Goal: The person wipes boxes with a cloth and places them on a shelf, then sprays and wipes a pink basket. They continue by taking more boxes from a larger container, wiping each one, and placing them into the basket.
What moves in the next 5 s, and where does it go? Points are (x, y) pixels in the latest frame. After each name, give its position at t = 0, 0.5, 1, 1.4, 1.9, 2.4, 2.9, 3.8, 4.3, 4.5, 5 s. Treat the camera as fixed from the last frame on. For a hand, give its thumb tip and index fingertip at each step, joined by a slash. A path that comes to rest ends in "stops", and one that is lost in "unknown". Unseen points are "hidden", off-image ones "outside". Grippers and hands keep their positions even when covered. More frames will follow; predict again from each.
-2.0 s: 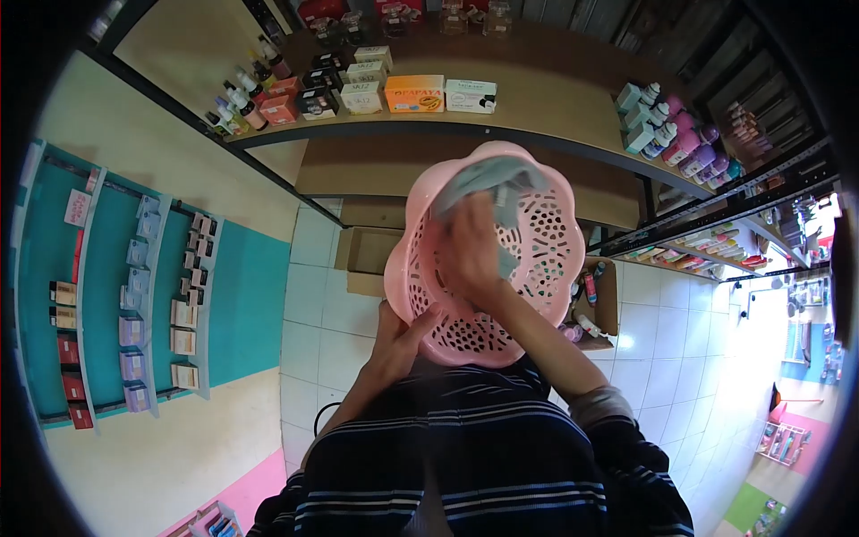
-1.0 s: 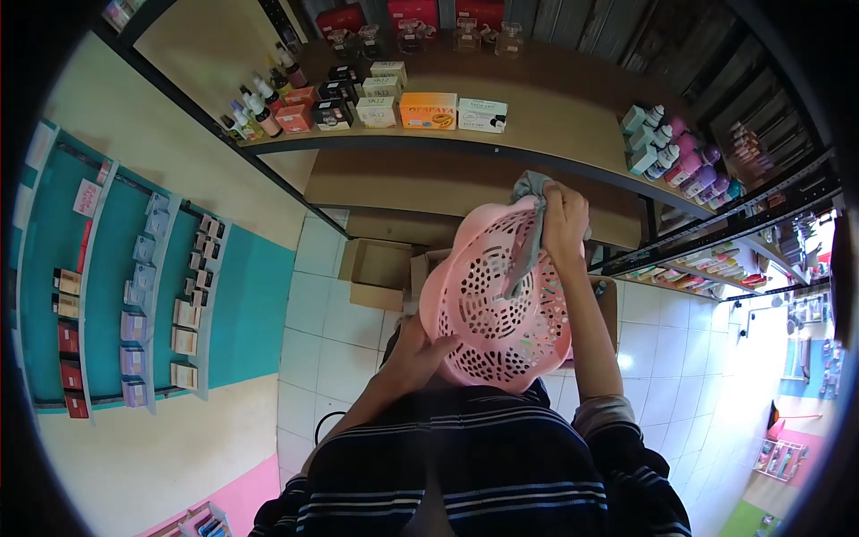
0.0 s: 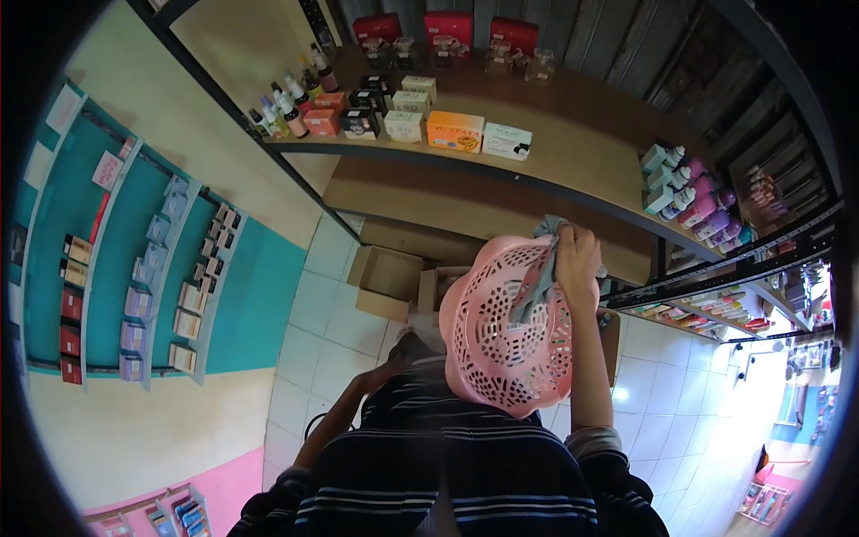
pink perforated plastic basket: (510, 325) (501, 320) (490, 314) (479, 326) (479, 316) (486, 315) (482, 308) (498, 310) (501, 326) (494, 329) (505, 361)
grey-green cloth: (542, 262) (520, 252) (532, 268) (474, 241) (471, 308) (486, 288) (489, 306) (509, 276) (531, 336) (525, 329) (528, 368)
left hand: (410, 357)/(418, 351) (483, 241)/(503, 233) (448, 254)/(463, 256) (427, 262)/(452, 251) (423, 286)/(444, 254) (419, 308)/(424, 249) (401, 317)/(410, 251) (431, 328)/(438, 258) (472, 345)/(468, 287) (474, 347)/(470, 294) (490, 360)/(486, 329)
right hand: (565, 226)/(561, 229) (531, 214)/(528, 215) (558, 235)/(554, 237) (472, 300)/(466, 284) (463, 363)/(449, 341) (436, 337)/(443, 304) (453, 344)/(457, 315) (464, 309)/(469, 290) (498, 363)/(507, 337) (493, 350)/(505, 337) (497, 405)/(497, 395)

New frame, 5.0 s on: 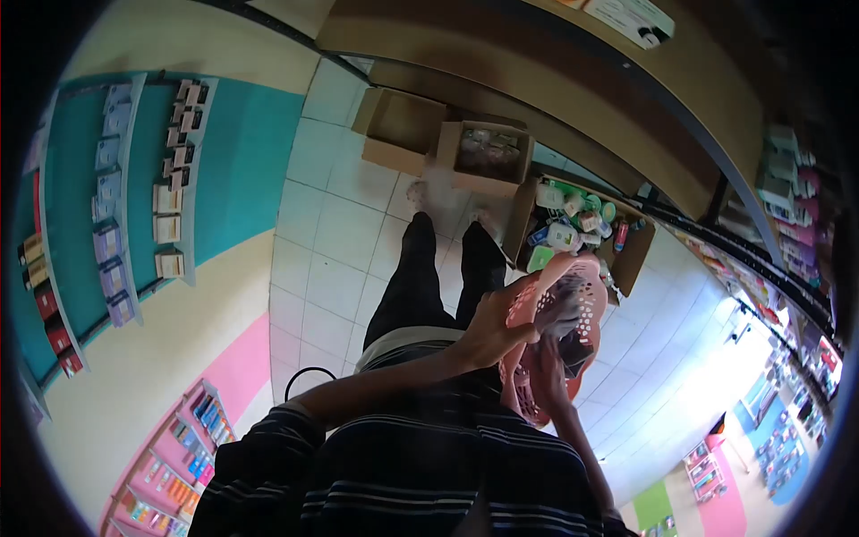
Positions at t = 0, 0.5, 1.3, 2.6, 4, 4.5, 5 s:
pink perforated plastic basket: (550, 336) (540, 321) (531, 322) (536, 353) (562, 374) (577, 391) (582, 387)
grey-green cloth: (569, 322) (551, 312) (535, 353) (525, 268) (612, 406) (593, 317) (585, 320)
left hand: (533, 332)/(534, 276) (523, 317)/(525, 270) (515, 411)/(520, 358) (484, 304)/(503, 247) (504, 364)/(540, 274) (525, 393)/(584, 318) (531, 389)/(592, 319)
right hand: (523, 359)/(525, 344) (512, 349)/(514, 326) (544, 394)/(529, 383) (473, 327)/(473, 282) (630, 386)/(628, 379) (561, 341)/(579, 304) (552, 345)/(566, 317)

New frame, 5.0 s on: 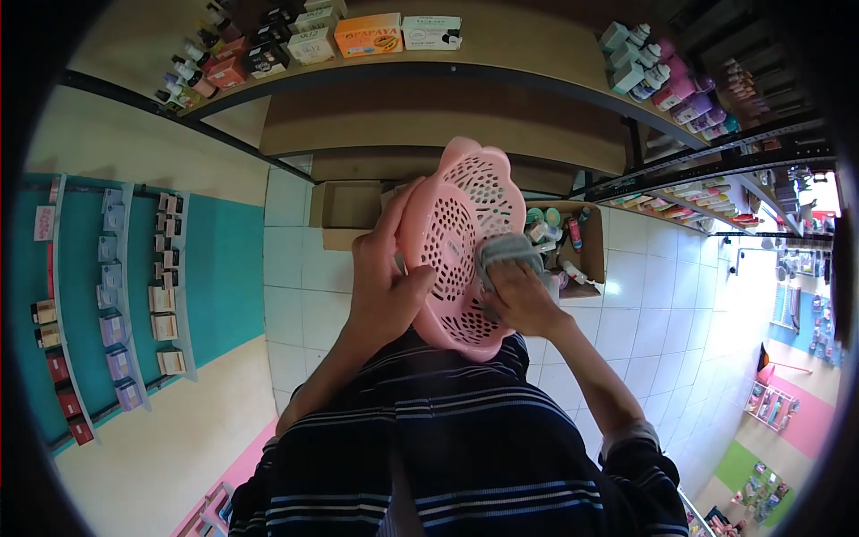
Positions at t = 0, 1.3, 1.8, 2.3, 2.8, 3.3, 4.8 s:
pink perforated plastic basket: (462, 248) (443, 240) (471, 260) (448, 195) (448, 184) (384, 194) (406, 271)
grey-green cloth: (507, 260) (480, 280) (532, 163) (520, 186) (510, 191) (510, 214) (482, 291)
left hand: (421, 267)/(423, 185) (439, 245)/(411, 183) (453, 269)/(436, 253) (430, 234)/(424, 242) (428, 217)/(428, 223) (434, 260)/(432, 244) (416, 355)/(423, 345)
right hand: (489, 293)/(491, 267) (482, 327)/(458, 285) (514, 204)/(525, 186) (473, 248)/(477, 218) (466, 240)/(462, 215) (490, 218)/(497, 174) (521, 347)/(495, 310)

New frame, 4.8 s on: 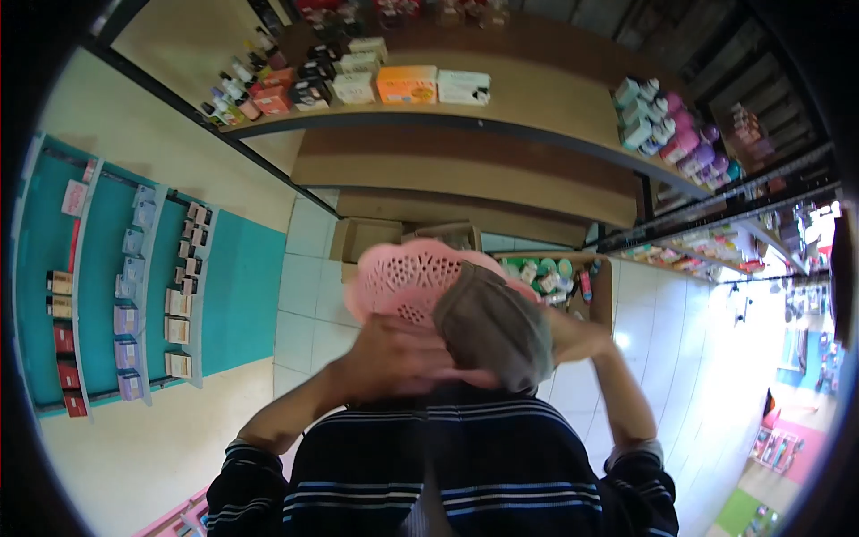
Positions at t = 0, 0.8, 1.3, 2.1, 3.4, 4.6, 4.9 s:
pink perforated plastic basket: (429, 302) (451, 297) (455, 301) (451, 300) (435, 291) (450, 297) (440, 298)
grey-green cloth: (494, 326) (504, 341) (534, 323) (518, 328) (489, 327) (630, 284) (498, 335)
left hand: (431, 377)/(439, 368) (433, 368)/(434, 351) (405, 333)/(417, 327) (398, 335)/(425, 333) (429, 349)/(445, 336) (440, 338)/(452, 321) (434, 352)/(448, 339)
right hand: (525, 377)/(505, 344) (514, 365)/(509, 346) (550, 351)/(542, 340) (533, 358)/(523, 348) (486, 349)/(481, 343) (639, 286)/(646, 264) (504, 323)/(510, 320)

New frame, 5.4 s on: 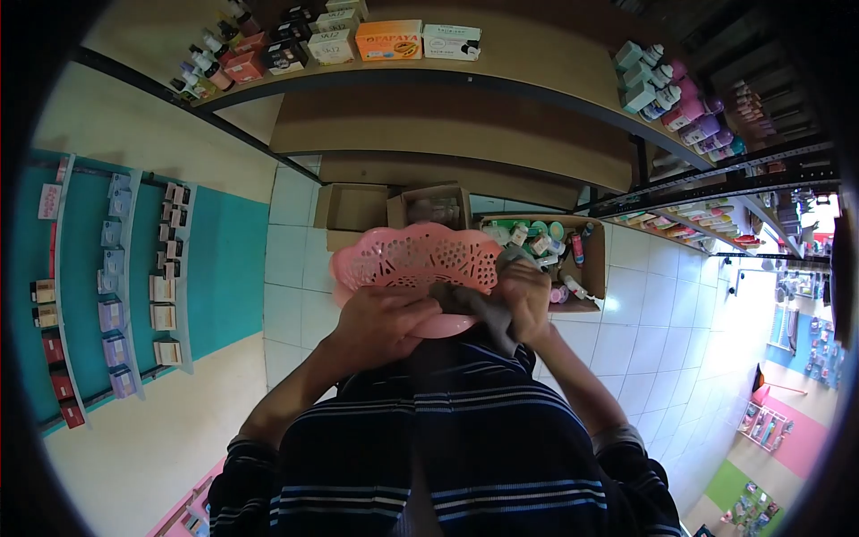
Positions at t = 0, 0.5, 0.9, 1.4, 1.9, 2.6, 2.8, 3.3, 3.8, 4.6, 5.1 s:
pink perforated plastic basket: (419, 275) (417, 270) (418, 269) (429, 272) (426, 274) (438, 217) (462, 226) (470, 215) (455, 204) (469, 200) (487, 193)
grey-green cloth: (490, 298) (477, 301) (484, 283) (497, 277) (497, 283) (439, 296) (446, 225) (459, 192) (454, 179) (473, 205) (497, 160)
left hand: (412, 328)/(426, 313) (444, 329)/(450, 313) (437, 318)/(438, 300) (437, 325)/(435, 315) (425, 319)/(430, 301) (403, 276)/(416, 244) (429, 299)/(422, 259) (439, 290)/(436, 264) (430, 309)/(413, 247) (434, 282)/(434, 227) (435, 292)/(424, 229)
right hand: (506, 284)/(501, 290) (485, 289)/(487, 293) (496, 279)/(500, 269) (513, 266)/(507, 272) (518, 272)/(509, 280) (411, 297)/(414, 292) (414, 210)/(423, 206) (417, 187)/(428, 185) (433, 203)/(440, 181) (461, 249)/(445, 236) (460, 199)/(448, 166)

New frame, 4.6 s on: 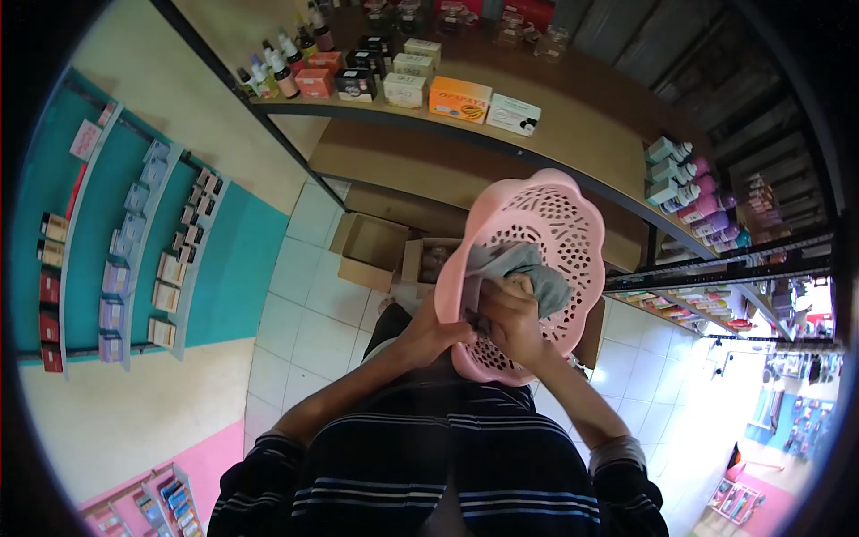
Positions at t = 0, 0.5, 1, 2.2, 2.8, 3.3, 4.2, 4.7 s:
pink perforated plastic basket: (521, 275) (532, 270) (529, 256) (599, 94) (601, 101) (598, 105) hidden hidden
grey-green cloth: (513, 275) (539, 240) (561, 246) (593, 165) (580, 178) (581, 201) (445, 365) (445, 343)
open cardboard box with small packages: (434, 263) (434, 263) (434, 263) (434, 263) (434, 263) (434, 263) (434, 263) (464, 265)
left hand: (471, 336)/(475, 288) (467, 344)/(464, 287) (464, 333)/(459, 270) (454, 226)/(413, 166) (453, 235)/(421, 180) (423, 260)/(393, 210) (391, 337)/(400, 324) (445, 292)/(449, 288)
right hand: (494, 310)/(484, 297) (501, 267)/(499, 238) (551, 255)/(557, 227) (592, 135)/(604, 139) (582, 149)/(594, 146) (594, 168)/(607, 161) (432, 345)/(437, 344) (442, 326)/(446, 325)

